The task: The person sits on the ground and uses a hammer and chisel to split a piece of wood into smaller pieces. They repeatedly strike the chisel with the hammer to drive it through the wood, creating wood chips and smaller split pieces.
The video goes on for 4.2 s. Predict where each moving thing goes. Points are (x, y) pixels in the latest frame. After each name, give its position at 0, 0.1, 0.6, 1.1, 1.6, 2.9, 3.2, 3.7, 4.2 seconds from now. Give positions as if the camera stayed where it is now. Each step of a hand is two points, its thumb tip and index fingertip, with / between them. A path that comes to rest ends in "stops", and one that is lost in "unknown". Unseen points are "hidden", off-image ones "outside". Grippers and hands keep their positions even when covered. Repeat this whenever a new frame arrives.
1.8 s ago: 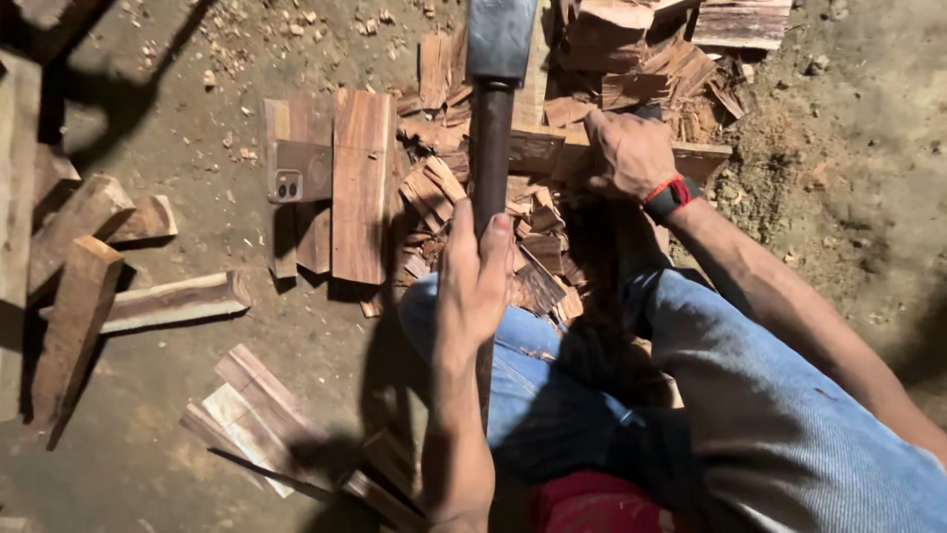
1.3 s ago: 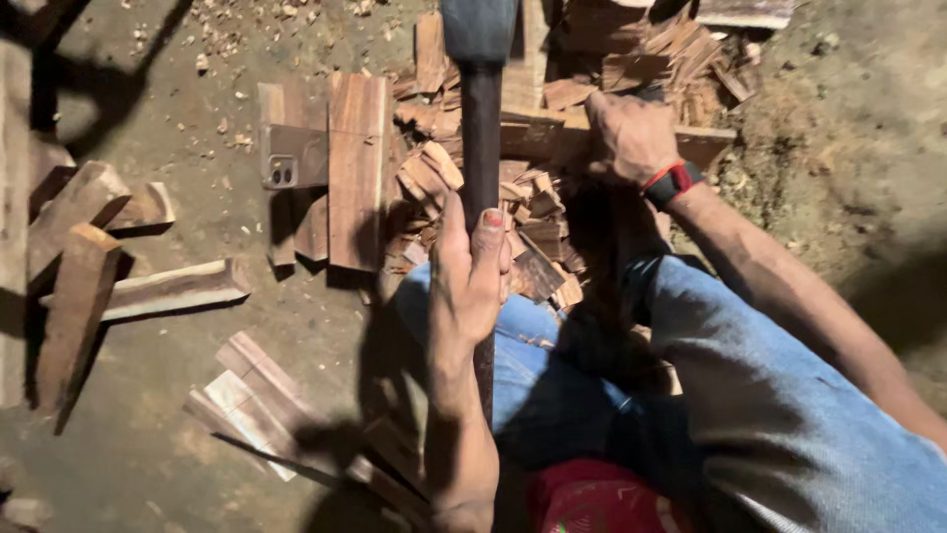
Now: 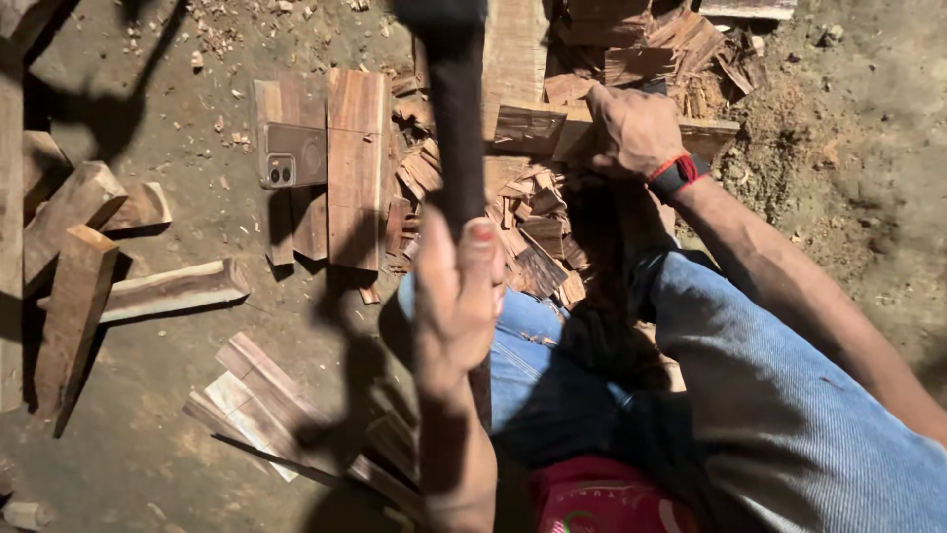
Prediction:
metal adze with dark wooden handle: (462, 155) (497, 172) (506, 164) (491, 167) (493, 164) (482, 156) (520, 166) (514, 193) (519, 167)
left hand: (479, 228)/(489, 231) (510, 199)/(511, 213) (519, 204)/(521, 217) (504, 206)/(506, 217) (509, 202)/(510, 209) (500, 238)/(506, 237) (539, 202)/(538, 213) (532, 221)/(533, 218) (533, 200)/(529, 212)

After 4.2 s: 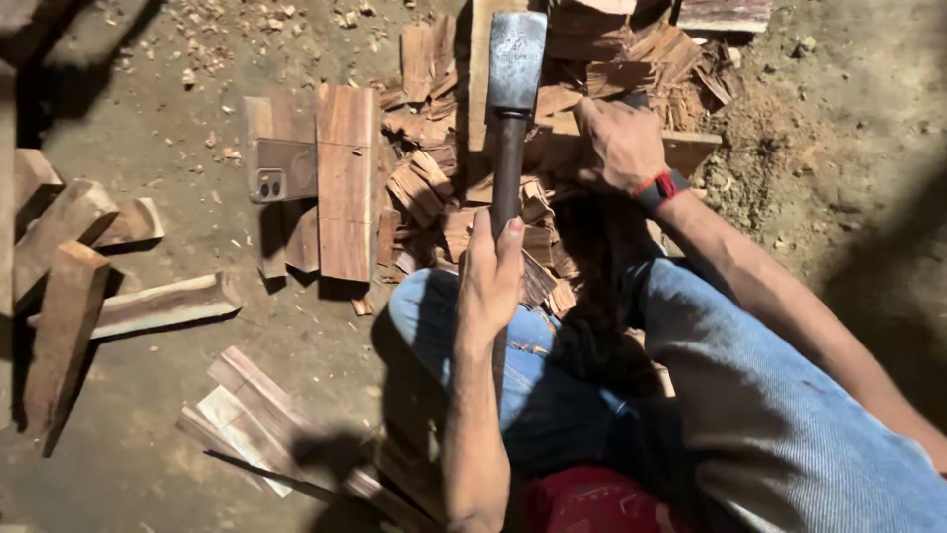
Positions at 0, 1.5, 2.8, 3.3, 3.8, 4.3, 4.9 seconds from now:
metal adze with dark wooden handle: (506, 178) (518, 182) (477, 177) (502, 177) (519, 176) (514, 183) (467, 196)
left hand: (520, 210)/(517, 222) (532, 217)/(534, 230) (497, 239)/(498, 240) (516, 229)/(522, 224) (530, 232)/(530, 238) (534, 228)/(537, 234) (486, 236)/(496, 238)
right hand: (584, 164)/(583, 100) (577, 173)/(583, 111) (573, 175)/(578, 104) (575, 177)/(581, 109) (572, 178)/(578, 112) (572, 173)/(582, 116) (576, 167)/(587, 124)

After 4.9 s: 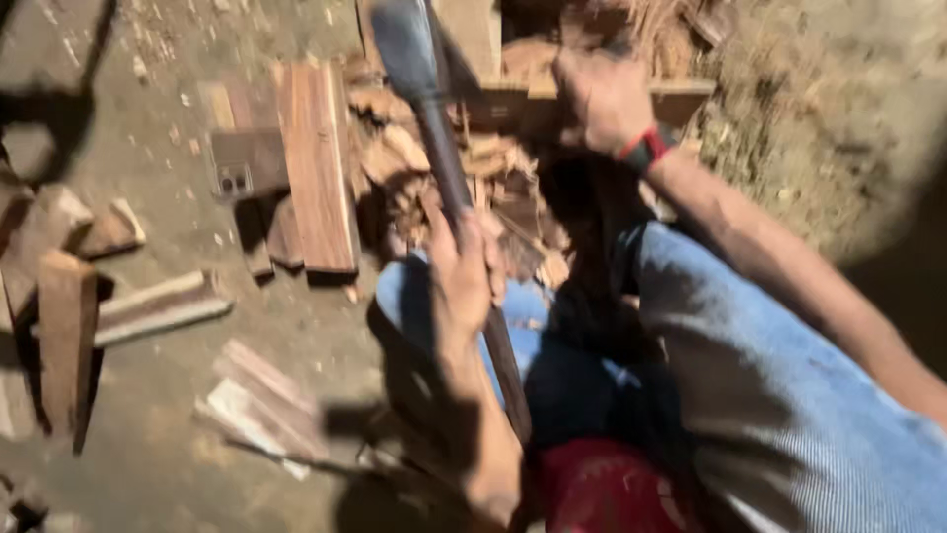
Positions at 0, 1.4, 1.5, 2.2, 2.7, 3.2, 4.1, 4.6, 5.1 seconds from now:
metal adze with dark wooden handle: (445, 170) (467, 156) (498, 166) (445, 159) (498, 166) (467, 155) (438, 145) (422, 135) (411, 143)
left hand: (469, 212)/(480, 212) (500, 217)/(496, 212) (515, 193)/(512, 201) (472, 208)/(486, 203) (516, 201)/(512, 210) (480, 189)/(477, 184) (470, 200)/(479, 212) (451, 217)/(456, 209) (444, 235)/(437, 202)

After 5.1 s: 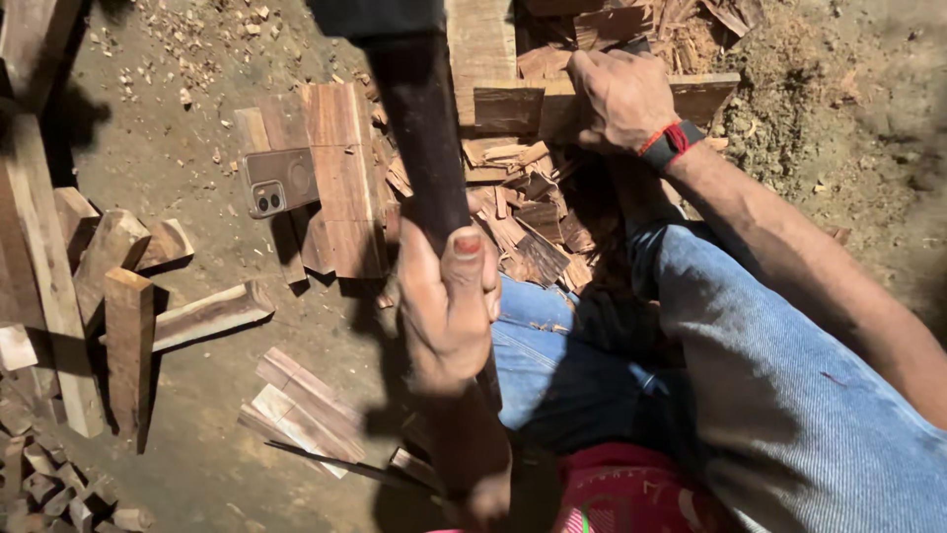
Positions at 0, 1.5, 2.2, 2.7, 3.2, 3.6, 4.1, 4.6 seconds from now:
metal adze with dark wooden handle: (429, 155) (437, 157) (455, 162) (448, 195) (465, 172) (489, 169) (476, 171) (500, 177)
left hand: (463, 245)/(457, 211) (462, 227)/(475, 219) (483, 224)/(487, 228) (462, 237)/(469, 246) (489, 211)/(497, 208) (501, 207)/(499, 194) (489, 209)/(485, 192) (522, 215)/(524, 220)

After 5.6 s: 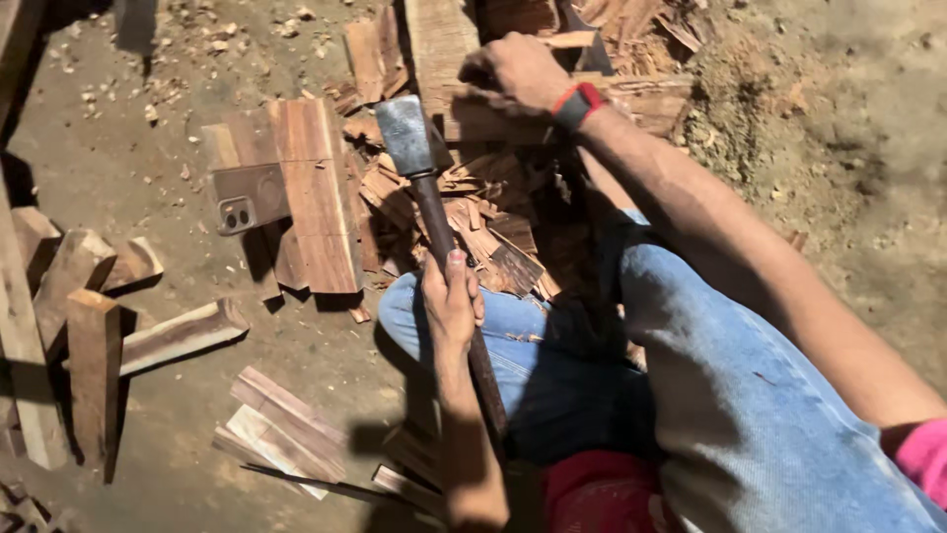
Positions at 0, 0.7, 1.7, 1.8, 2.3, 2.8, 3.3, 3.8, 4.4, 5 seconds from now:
metal adze with dark wooden handle: (436, 230) (423, 232) (330, 187) (304, 173) (328, 193) (427, 229) (457, 271) (445, 279) stops
reddish wooden board with pencil lines: (315, 195) (315, 195) (315, 195) (315, 195) (315, 195) (315, 195) (315, 195) (322, 183) (442, 108) (524, 106)
smartphone in brown case: (250, 198) (250, 198) (250, 198) (250, 198) (250, 198) (250, 198) (250, 198) (250, 198) (250, 198) (361, 103)
left hand: (456, 254)/(462, 259) (461, 249)/(469, 254) (431, 205)/(443, 210) (431, 209)/(443, 215) (437, 214)/(448, 216) (453, 273)/(437, 267) (470, 314)/(444, 298) (387, 255)/(309, 244) (522, 224)/(445, 188) (375, 144)/(357, 149)
right hand: (463, 73)/(451, 53) (481, 94)/(475, 59) (558, 131)/(547, 52) (558, 127)/(546, 50) (562, 138)/(556, 56) (546, 115)/(571, 56) (636, 74)/(641, 54) outside (522, 141)/(523, 106) (561, 110)/(539, 81)

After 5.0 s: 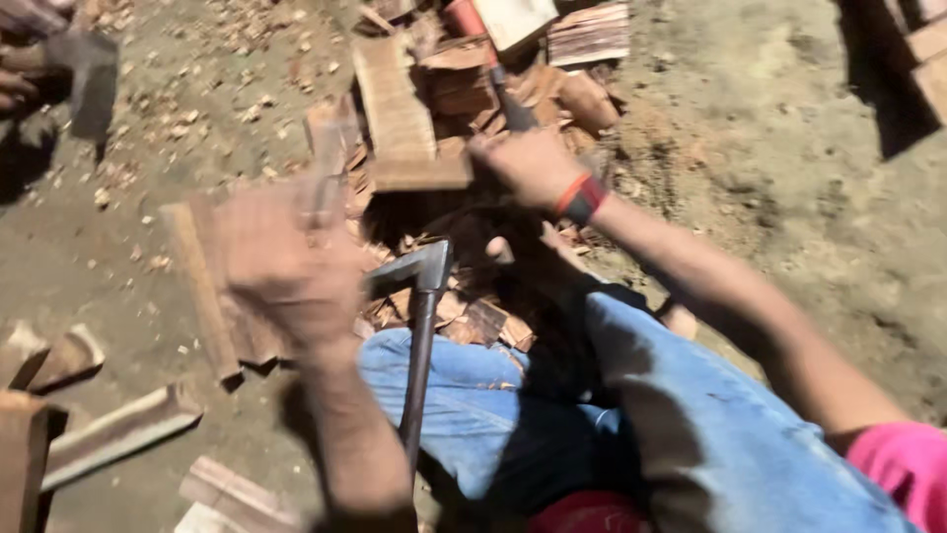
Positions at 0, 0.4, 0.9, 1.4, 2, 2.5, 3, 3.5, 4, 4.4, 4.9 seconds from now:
metal adze with dark wooden handle: (422, 333) (422, 333) (422, 333) (431, 302) (431, 296) (428, 296) (304, 308) outside outside outside outside
reddish wooden board with pencil lines: (473, 172) (461, 202) (483, 168) (491, 178) (480, 199) (471, 215) (427, 242) stops
smartphone in brown case: (326, 178) (832, 308) hidden hidden hidden hidden hidden hidden hidden hidden hidden
chisel with orange handle: (499, 78) (499, 78) (499, 78) (499, 78) (499, 78) (499, 78) (503, 71) (515, 68) (455, 106) (330, 187) (383, 157)
left hand: (339, 213)/(322, 218) (886, 277)/(910, 267) (412, 290)/(390, 275) (462, 282)/(434, 283) (469, 276)/(444, 276) (464, 280)/(439, 276) (381, 286)/(347, 291) (277, 318)/(223, 333) (325, 335)/(286, 307) (346, 332)/(311, 308) (362, 308)/(328, 294)
right hand: (505, 172)/(483, 149) (495, 204)/(466, 170) (546, 142)/(497, 126) (618, 157)/(569, 128) (514, 179)/(468, 129) (469, 168)/(450, 150) (464, 45)/(461, 24) outside outside (344, 170)/(359, 151) (380, 172)/(406, 149)

